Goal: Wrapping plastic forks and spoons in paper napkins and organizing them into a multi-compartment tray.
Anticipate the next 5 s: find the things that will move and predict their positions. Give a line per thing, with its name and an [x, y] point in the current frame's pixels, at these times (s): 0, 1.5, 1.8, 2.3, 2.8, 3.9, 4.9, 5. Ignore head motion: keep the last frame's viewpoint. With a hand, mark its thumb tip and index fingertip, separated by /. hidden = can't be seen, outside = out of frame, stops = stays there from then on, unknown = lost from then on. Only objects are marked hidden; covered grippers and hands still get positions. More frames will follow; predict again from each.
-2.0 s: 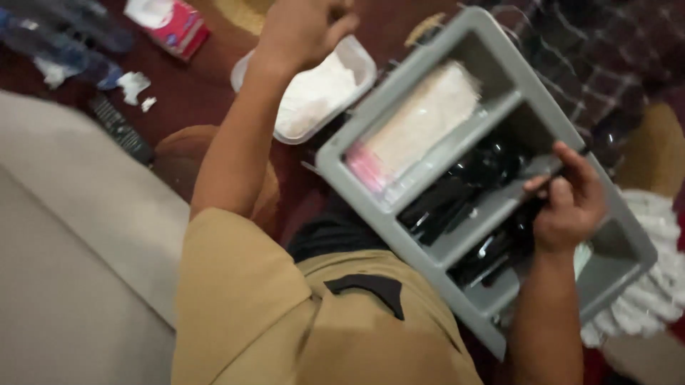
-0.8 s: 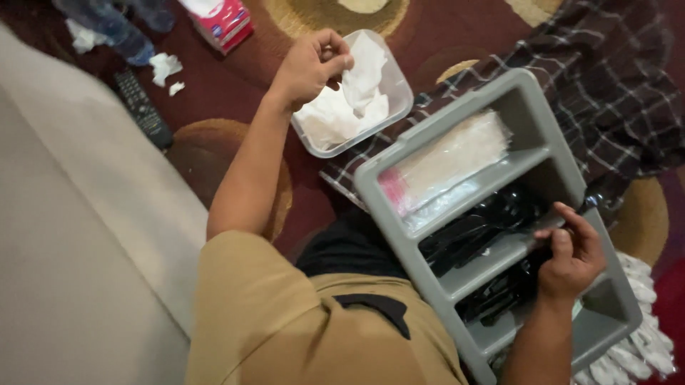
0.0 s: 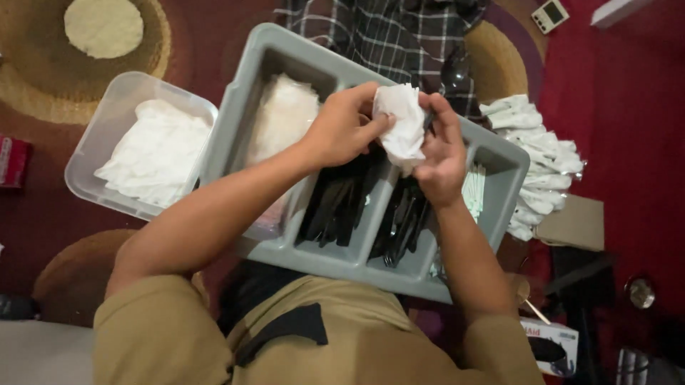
white paper napkin: [400, 126] [386, 122] [383, 120] [369, 94] [361, 90] [377, 132] [376, 116] [376, 117]
black plastic spork: [452, 88] [456, 79] [463, 80] [455, 104] [384, 120] [381, 147] [376, 153] [376, 153]
left hand: [387, 118]/[387, 113] [391, 123]/[388, 107] [372, 103]/[375, 99] [353, 100]/[365, 80] [377, 108]/[363, 102] [380, 127]/[375, 118] [377, 124]/[368, 124] [380, 120]/[375, 122]
right hand: [423, 174]/[442, 98] [407, 146]/[439, 105] [410, 145]/[444, 105] [448, 150]/[439, 145] [386, 163]/[380, 159] [390, 164]/[401, 128] [376, 169]/[412, 120] [376, 171]/[411, 119]

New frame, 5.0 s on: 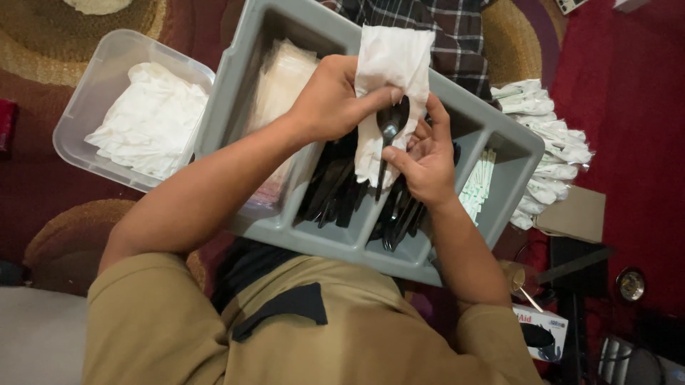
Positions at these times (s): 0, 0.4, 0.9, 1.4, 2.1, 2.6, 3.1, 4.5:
white paper napkin: [392, 91] [382, 98] [378, 97] [389, 90] [412, 125] [398, 126] [393, 133] [387, 135]
black plastic spork: [390, 130] [385, 136] [389, 136] [384, 133] [392, 171] [380, 179] [381, 176] [376, 168]
left hand: [397, 94]/[391, 97] [393, 82]/[370, 99] [389, 76]/[368, 93] [399, 88]/[354, 103] [399, 139]/[421, 134] [406, 100]/[405, 72] [397, 124]/[395, 109] [395, 108]/[400, 106]
right hand: [387, 150]/[428, 96] [385, 157]/[411, 99] [389, 156]/[416, 102] [381, 153]/[405, 102] [397, 143]/[418, 94] [393, 150]/[410, 114] [389, 151]/[419, 105] [385, 140]/[396, 129]

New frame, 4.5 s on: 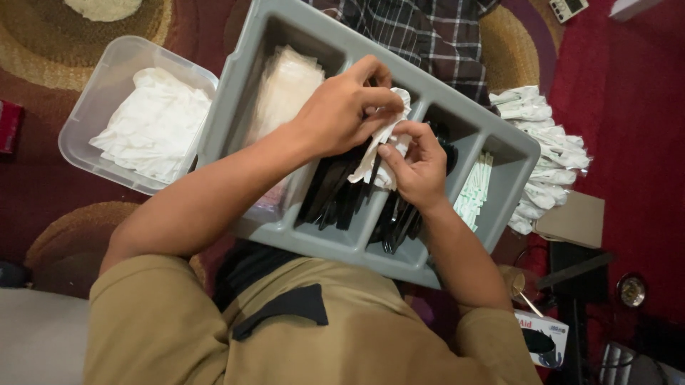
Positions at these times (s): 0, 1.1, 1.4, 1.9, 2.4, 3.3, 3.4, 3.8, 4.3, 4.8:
white paper napkin: [385, 139] [389, 134] [385, 134] [379, 136] [423, 109] [431, 100] [432, 101] [434, 104] [442, 96] [454, 100]
left hand: [393, 113]/[398, 111] [386, 102]/[389, 99] [385, 99]/[390, 98] [386, 106]/[389, 104] [401, 150]/[397, 118] [393, 146]/[397, 146] [393, 148]/[398, 146] [404, 143]/[403, 121] [403, 137]/[407, 118] [411, 144]/[403, 128]
right hand: [384, 144]/[395, 133] [393, 141]/[408, 115] [404, 138]/[400, 123] [376, 155]/[390, 125] [408, 129]/[442, 94] [412, 124]/[447, 87] [410, 125]/[448, 88] [410, 129]/[457, 91] [417, 124]/[457, 89] [426, 121]/[475, 88]

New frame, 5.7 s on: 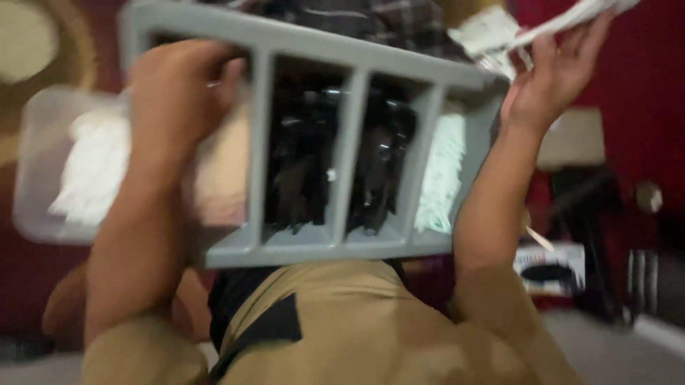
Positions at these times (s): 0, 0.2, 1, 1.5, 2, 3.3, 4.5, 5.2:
white paper napkin: [565, 19] [563, 46] [492, 54] [518, 28] [354, 57] [471, 35] [464, 28] [462, 27]
paper-wrapped toothpick: hidden hidden hidden [482, 108] [344, 115] [450, 63] [445, 52] [440, 54]
left hand: [237, 67]/[238, 61] [267, 54]/[261, 60] [454, 128]/[444, 137] [489, 113]/[489, 97] [348, 107]/[345, 100] [313, 91]/[303, 90] [343, 124]/[329, 125] [290, 131]/[301, 124]
right hand: [537, 35]/[601, 9] [545, 51]/[584, 32] [511, 40]/[516, 47] [516, 29]/[547, 6] [350, 119]/[359, 49] [439, 66]/[491, 12] [435, 58]/[487, 3] [433, 59]/[485, 6]

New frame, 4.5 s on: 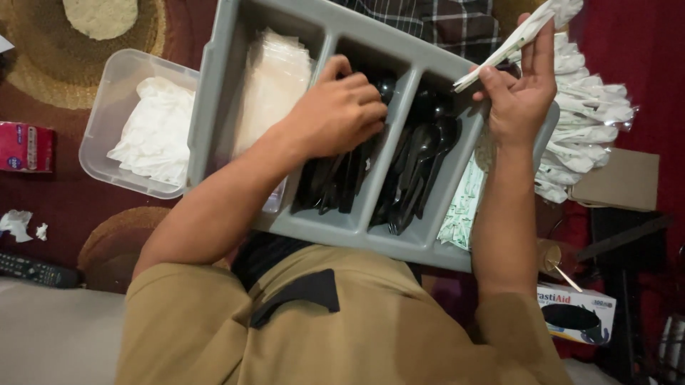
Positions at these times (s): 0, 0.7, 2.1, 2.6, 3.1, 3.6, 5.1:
white paper napkin: [518, 41] [517, 39] [518, 36] [511, 44] [513, 40] [518, 38] [468, 83]
paper-wrapped toothpick: [495, 62] [489, 63] [487, 65] [489, 67] [487, 66] [487, 67] [437, 134]
left hand: [380, 117]/[366, 116] [328, 117]/[339, 111] [342, 98]/[340, 104] [267, 63]/[250, 56] [273, 77]/[286, 82] [261, 82]/[276, 79] [325, 71]/[305, 59]
right hand: [482, 68]/[547, 18] [481, 68]/[544, 19] [483, 68]/[547, 20] [485, 65]/[545, 22] [482, 64]/[543, 21] [484, 66]/[545, 21] [435, 142]/[490, 66]

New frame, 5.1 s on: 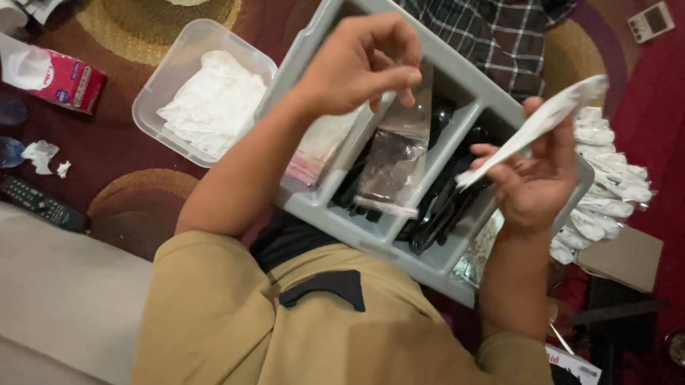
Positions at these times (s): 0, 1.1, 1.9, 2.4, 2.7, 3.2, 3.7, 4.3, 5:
white paper napkin: [537, 124] [550, 105] [428, 148] [427, 143] [441, 145] [425, 146] [430, 144] [427, 150] [427, 151]
paper-wrapped toothpick: [495, 163] [505, 132] [421, 182] [419, 174] [431, 176] [417, 177] [421, 175] [422, 182] [422, 182]
clear plastic sleeve: [398, 150] [478, 96] [423, 42] [427, 48] [421, 47] [425, 47] [425, 47] [439, 60] [437, 54]
left hand: [422, 79]/[410, 64] [440, 176]/[449, 142] [437, 72]/[425, 81] [442, 75]/[430, 84] [436, 67]/[426, 77] [445, 92]/[436, 96] [444, 88]/[435, 110] [440, 102]/[437, 120] [440, 90]/[434, 100]
right hand: [490, 170]/[564, 113] [501, 136]/[577, 96] [423, 194]/[432, 140] [419, 186]/[432, 136] [430, 188]/[446, 137] [417, 187]/[429, 137] [420, 189]/[434, 137] stops

